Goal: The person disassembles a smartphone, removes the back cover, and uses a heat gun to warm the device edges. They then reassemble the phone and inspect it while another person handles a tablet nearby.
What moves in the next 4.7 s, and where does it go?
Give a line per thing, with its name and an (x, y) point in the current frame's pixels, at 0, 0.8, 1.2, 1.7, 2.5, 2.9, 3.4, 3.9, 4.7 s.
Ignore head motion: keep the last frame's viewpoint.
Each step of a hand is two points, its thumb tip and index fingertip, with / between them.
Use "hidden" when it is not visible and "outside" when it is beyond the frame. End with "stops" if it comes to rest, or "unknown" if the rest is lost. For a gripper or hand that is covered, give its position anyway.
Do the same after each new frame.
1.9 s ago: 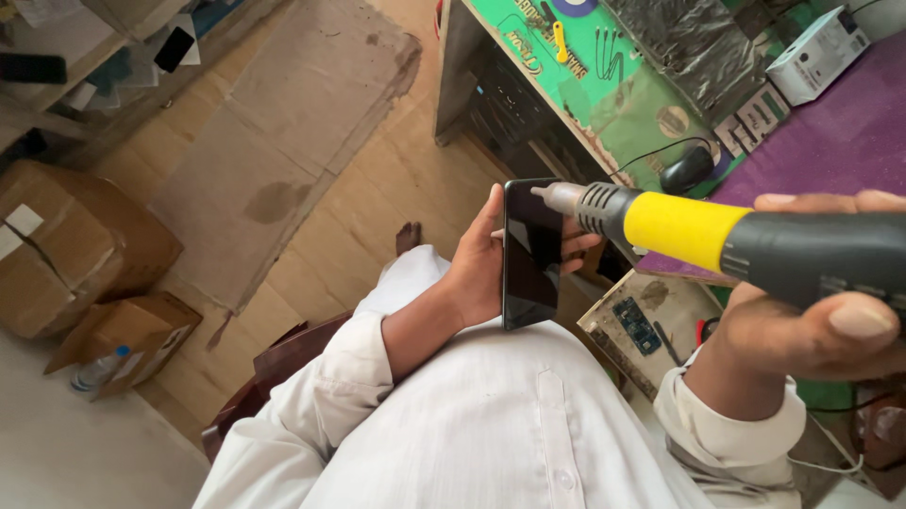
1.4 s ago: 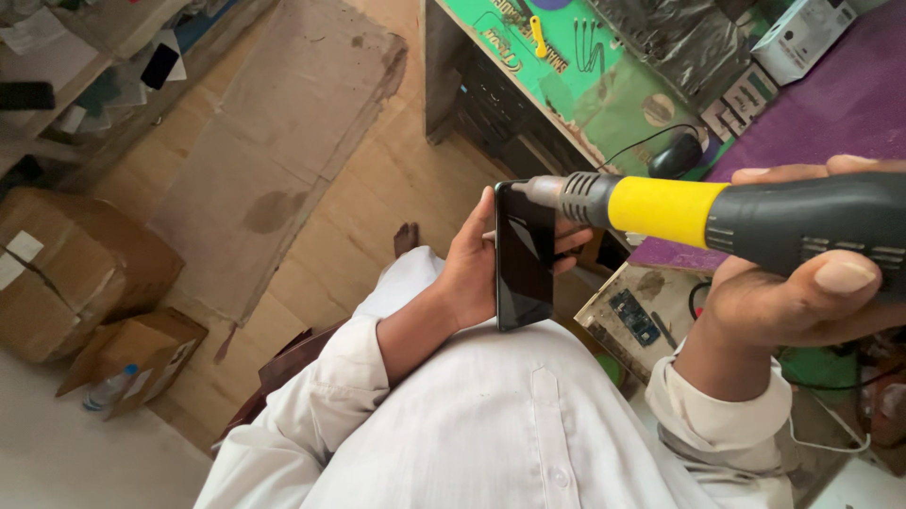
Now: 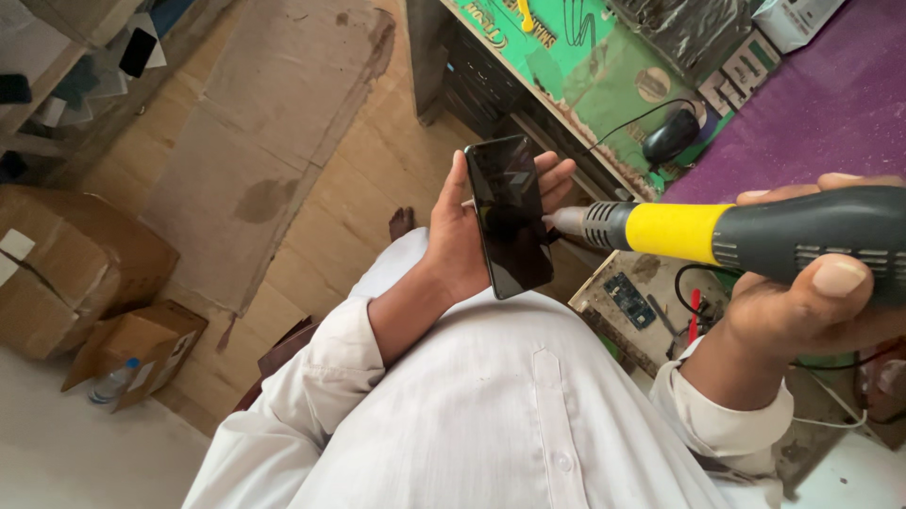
black smartphone: (508, 216) (498, 207) (495, 205) (491, 203) (493, 210) (504, 220) (500, 211) (468, 201) (436, 192)
yellow and black heat gun: (729, 236) (712, 271) (692, 283) (675, 270) (657, 224) (663, 202) (662, 145) (622, 102) (595, 86)
left hand: (455, 149)/(550, 152) (439, 149)/(533, 142) (439, 151)/(526, 142) (436, 151)/(519, 143) (436, 154)/(521, 148) (446, 159)/(532, 159) (444, 153)/(527, 162) (411, 141)/(497, 143) (372, 141)/(442, 119)
right hand: (850, 255)/(852, 192) (805, 282)/(812, 225) (771, 312)/(820, 231) (740, 292)/(828, 219) (717, 251)/(811, 165) (731, 227)/(785, 127) (724, 157)/(808, 95) (677, 116)/(740, 47) (641, 82)/(660, 15)

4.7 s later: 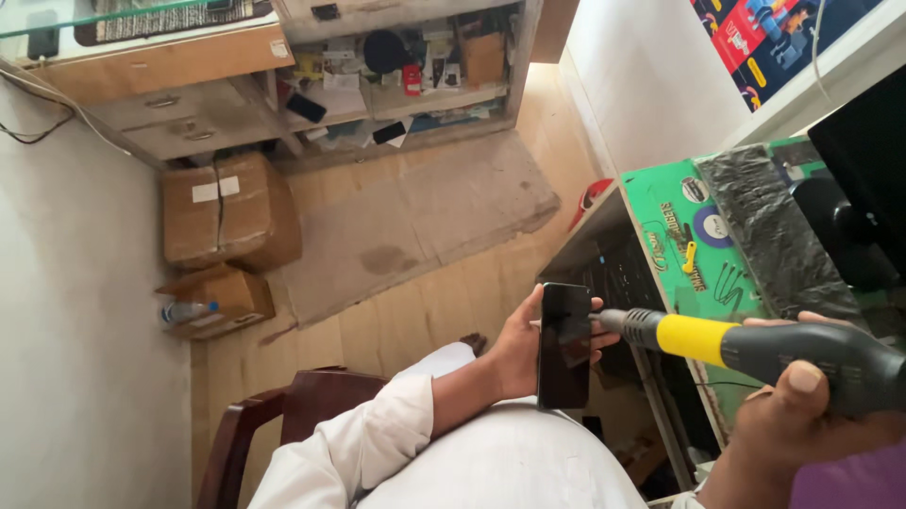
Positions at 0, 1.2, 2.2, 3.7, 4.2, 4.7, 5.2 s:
yellow and black heat gun: (753, 349) (758, 358) (753, 381) (739, 426) (756, 421) stops
right hand: (799, 367)/(824, 333) (798, 377)/(879, 348) (794, 389)/(835, 362) (785, 436)/(825, 412) (793, 435)/(855, 414) (808, 436)/(864, 405) (775, 405)/(774, 393)

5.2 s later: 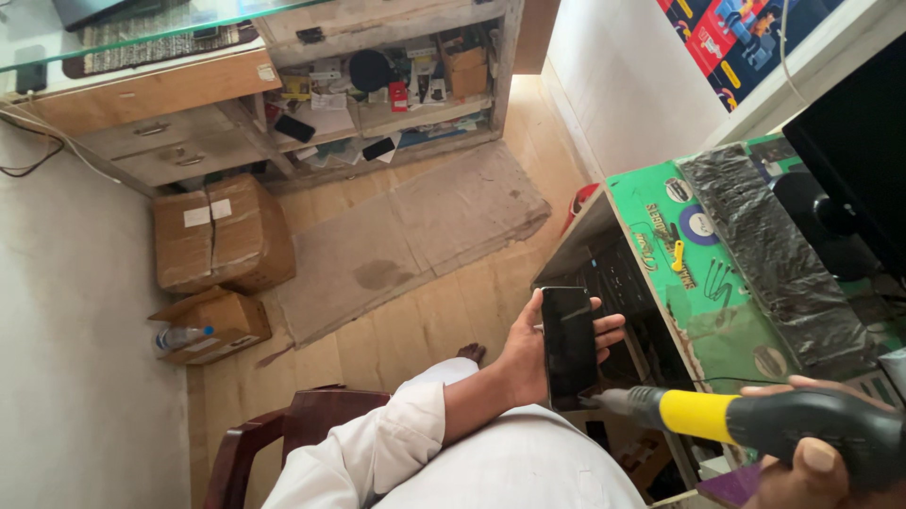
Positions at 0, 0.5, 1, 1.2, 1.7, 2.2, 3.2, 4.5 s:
black smartphone: (571, 348) (569, 347) (572, 348) (574, 350) (563, 353) (557, 348) (547, 340) (566, 357)
yellow and black heat gun: (757, 423) (755, 424) (756, 424) (752, 422) (750, 416) (747, 417) (751, 448) (744, 426)
left hand: (539, 286)/(600, 297) (536, 287)/(598, 297) (542, 285)/(603, 299) (542, 286)/(605, 299) (528, 292)/(588, 300) (517, 290)/(580, 295) (504, 293)/(564, 287) (518, 302)/(590, 307)
right hand: (768, 403)/(766, 391) (812, 392)/(766, 396) (811, 410)/(806, 390) (801, 427)/(797, 411) (780, 405)/(783, 391) (795, 422)/(795, 402) (867, 478)/(855, 422) (854, 463)/(902, 421)

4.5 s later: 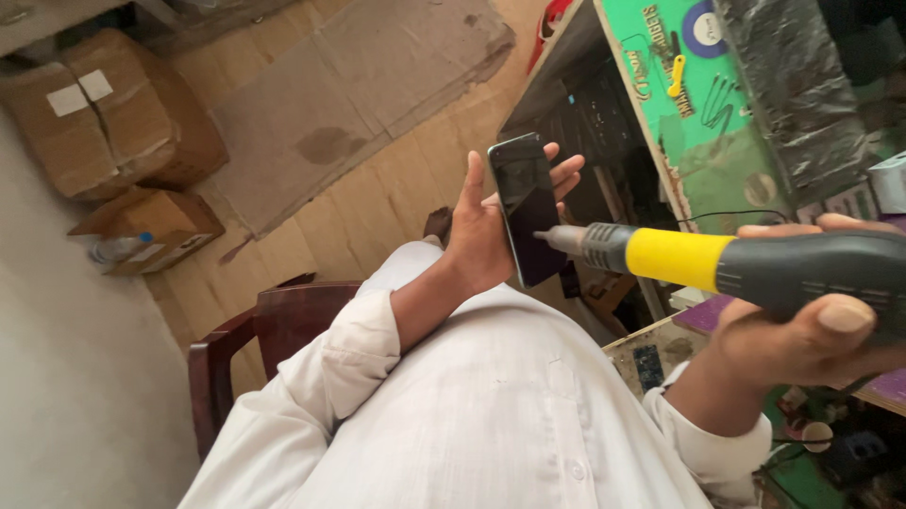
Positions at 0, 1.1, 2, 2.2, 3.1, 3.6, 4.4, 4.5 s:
black smartphone: (528, 209) (537, 226) (541, 227) (542, 226) (543, 222) (539, 218) (516, 225) (514, 225)
yellow and black heat gun: (729, 266) (724, 216) (750, 208) (748, 212) (749, 213) (738, 228) (716, 261) (718, 261)
left hand: (468, 150)/(555, 144) (485, 162)/(570, 190) (498, 161)/(580, 184) (500, 161)/(581, 186) (500, 156)/(577, 166) (496, 153)/(576, 159) (463, 171)/(541, 164) (460, 171)/(537, 165)
right hand: (857, 296)/outside (822, 252)/(891, 217) (838, 237)/outside (837, 238)/(895, 213) (824, 240)/(880, 225) (831, 253)/(898, 218) (812, 271)/(885, 228) (815, 269)/(890, 235)

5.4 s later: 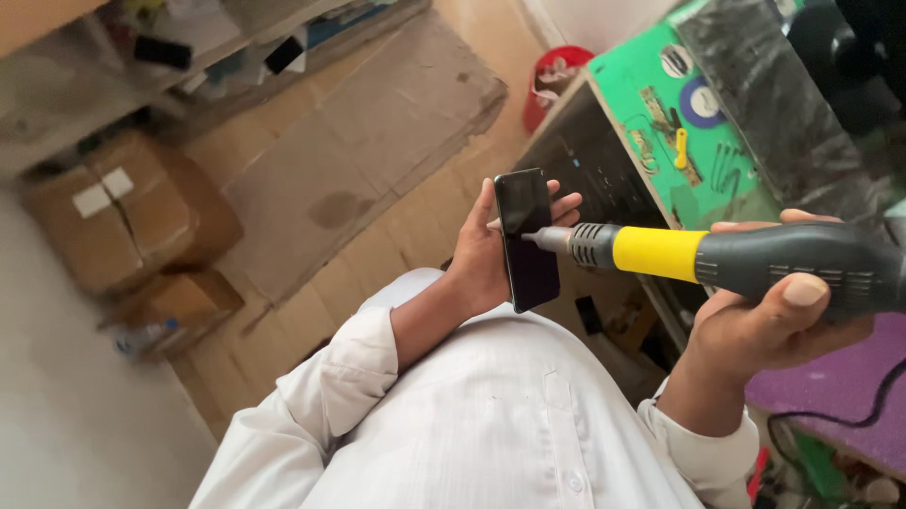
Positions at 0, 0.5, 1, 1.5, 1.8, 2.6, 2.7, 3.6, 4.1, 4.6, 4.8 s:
black smartphone: (527, 240) (556, 253) (552, 290) (542, 291) (538, 292) (550, 293) (548, 290) (547, 281) (554, 289) stops
yellow and black heat gun: (718, 260) (758, 302) (765, 303) (754, 292) (749, 287) (777, 291) (769, 301) (765, 305) (770, 289) (759, 293) (778, 300)
left hand: (484, 176)/(558, 181) (539, 190)/(595, 208) (529, 226)/(589, 248) (511, 228)/(576, 241) (506, 232)/(573, 243) (521, 231)/(588, 248) (519, 228)/(586, 243) (510, 221)/(581, 232) (522, 224)/(593, 243) (510, 222)/(592, 248) (508, 222)/(588, 240)
right hand: (816, 277)/(855, 250) (843, 344)/(891, 306) (849, 358)/outside (856, 327)/outside (848, 326)/(894, 278) (829, 326)/(905, 300) (829, 327)/(895, 298) (845, 338)/outside (838, 327)/outside (841, 334)/outside (833, 340)/outside

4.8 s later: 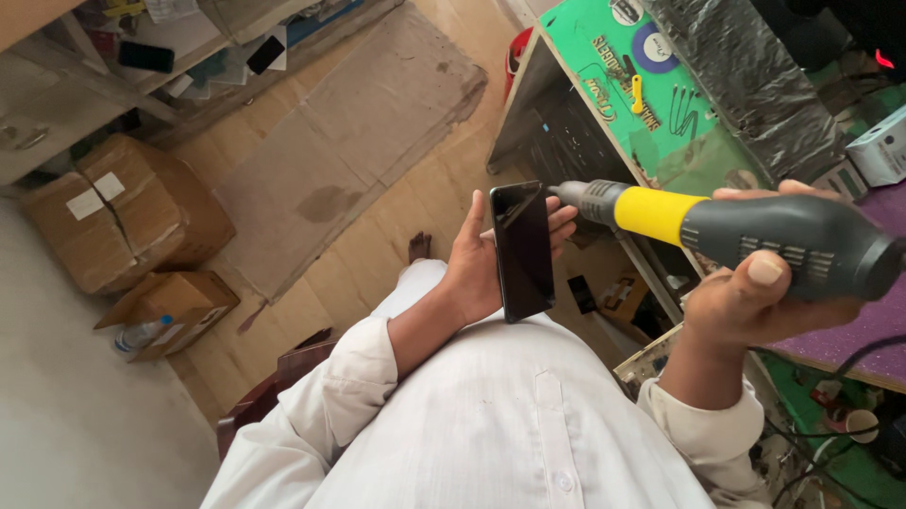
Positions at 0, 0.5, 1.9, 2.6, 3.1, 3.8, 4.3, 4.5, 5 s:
black smartphone: (522, 252) (521, 251) (519, 221) (511, 251) (519, 250) (517, 269) (504, 265) (504, 265) (497, 260)
yellow and black heat gun: (722, 230) (718, 251) (704, 281) (682, 301) (710, 295) (713, 260) (705, 312) (706, 306) (696, 307)
left hand: (473, 188)/(555, 203) (476, 187)/(557, 201) (474, 155)/(552, 166) (466, 191)/(540, 194) (473, 188)/(548, 191) (471, 207)/(548, 220) (454, 206)/(535, 210) (452, 209)/(534, 210) (441, 209)/(522, 203)
right hand: (770, 258)/(847, 208) (777, 277)/(844, 227) (777, 309)/(795, 245) (752, 340)/(739, 268) (777, 338)/(859, 263) (796, 305)/(872, 254) (769, 347)/(848, 289) (777, 348)/(834, 272) (759, 346)/(827, 278)

